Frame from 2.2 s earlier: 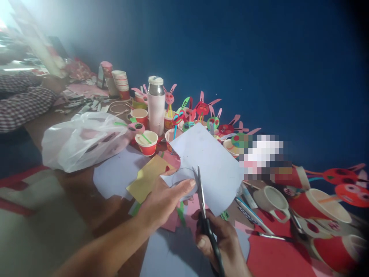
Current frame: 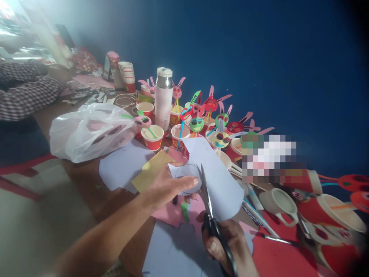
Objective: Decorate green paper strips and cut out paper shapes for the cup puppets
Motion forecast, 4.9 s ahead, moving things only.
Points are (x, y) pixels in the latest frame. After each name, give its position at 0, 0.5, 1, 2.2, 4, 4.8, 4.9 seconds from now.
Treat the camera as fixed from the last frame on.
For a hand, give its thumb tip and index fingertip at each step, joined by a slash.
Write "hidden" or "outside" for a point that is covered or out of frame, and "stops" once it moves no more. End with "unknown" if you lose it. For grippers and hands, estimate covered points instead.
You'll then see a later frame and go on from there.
black-handled scissors: (210, 214) (210, 215) (210, 215) (198, 224) (212, 215) (212, 211) (212, 211)
pale lavender paper sheet: (214, 175) (216, 179) (213, 182) (196, 159) (223, 172) stops
left hand: (200, 180)/(197, 187) (199, 184)/(197, 190) (198, 183)/(194, 187) (185, 158)/(181, 164) (199, 176)/(190, 173) (203, 182)/(198, 186) (203, 181)/(199, 186)
right hand: (204, 242)/(199, 226) (205, 242)/(198, 224) (202, 244)/(197, 224) (199, 262)/(191, 239) (213, 247)/(205, 241) (214, 240)/(203, 230) (215, 241)/(205, 233)

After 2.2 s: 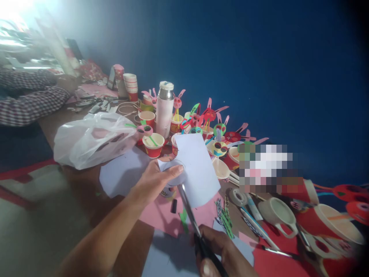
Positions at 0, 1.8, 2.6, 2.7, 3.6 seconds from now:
black-handled scissors: (197, 233) (211, 224) (211, 219) stops
pale lavender paper sheet: (196, 168) (221, 181) stops
left hand: (185, 166)/(181, 172) (199, 184)/(190, 181) (202, 190)/(198, 194) (202, 190)/(199, 194) (204, 192)/(201, 198)
right hand: (199, 272)/(190, 250) (212, 256)/(204, 251) (214, 249)/(203, 240) (214, 250)/(204, 243) (213, 252)/(201, 239)

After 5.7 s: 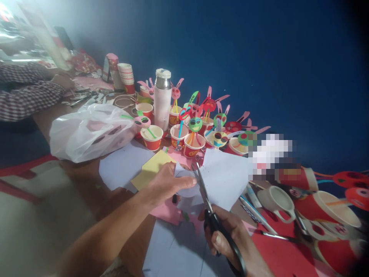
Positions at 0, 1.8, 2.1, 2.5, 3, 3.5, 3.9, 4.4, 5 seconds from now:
pale lavender paper sheet: hidden (225, 186) (226, 187) (223, 184) (228, 190) (229, 193) (230, 195) (229, 197) (227, 199)
right hand: (211, 234)/(199, 225) (210, 237)/(202, 230) (208, 238)/(200, 226) (212, 231)/(202, 222) (210, 235)/(199, 228) (210, 238)/(198, 227) (209, 238)/(200, 231) (208, 237)/(206, 236) (211, 238)/(211, 236)

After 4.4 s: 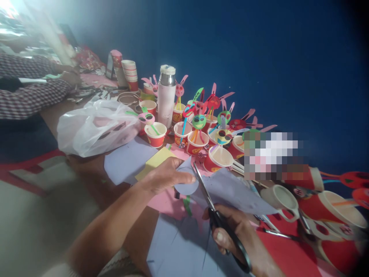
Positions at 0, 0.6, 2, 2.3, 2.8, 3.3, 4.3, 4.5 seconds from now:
black-handled scissors: (211, 206) (211, 206) (211, 206) (226, 198) (236, 196) (256, 194) (213, 203) (214, 202)
pale lavender paper sheet: (234, 192) (231, 194) (210, 170) stops
small lavender paper circle: (186, 180) (186, 180) (187, 181) (190, 193) (205, 226) (213, 204) (195, 177) (196, 177)
left hand: (195, 179)/(195, 177) (195, 179)/(193, 181) (197, 181)/(187, 183) (200, 193)/(199, 191) (212, 229)/(206, 230) (224, 207)/(215, 209) (204, 178)/(198, 186) (203, 179)/(198, 185)
right hand: (211, 231)/(209, 231) (214, 232)/(214, 231) (211, 232)/(215, 232) (227, 220)/(216, 208) (213, 215)/(221, 197) (230, 197)/(233, 187) (210, 224)/(202, 213) (210, 223)/(202, 214)

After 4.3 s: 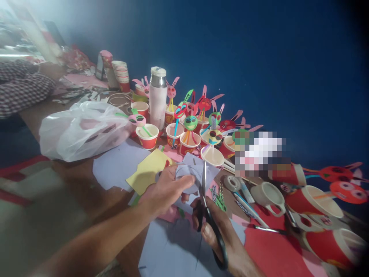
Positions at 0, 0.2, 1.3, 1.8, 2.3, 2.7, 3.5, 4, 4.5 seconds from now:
left hand: (195, 178)/(189, 187) (194, 179)/(190, 186) (199, 185)/(194, 190) (197, 185)/(194, 191) (196, 185)/(193, 191) (197, 185)/(195, 190) (196, 185)/(193, 188) (193, 185)/(189, 186) (196, 179)/(189, 186)
right hand: (201, 225)/(194, 214) (200, 223)/(193, 215) (200, 223)/(193, 213) (201, 221)/(193, 214) (200, 221)/(195, 219) (199, 222)/(194, 220) (200, 222)/(196, 223) stops

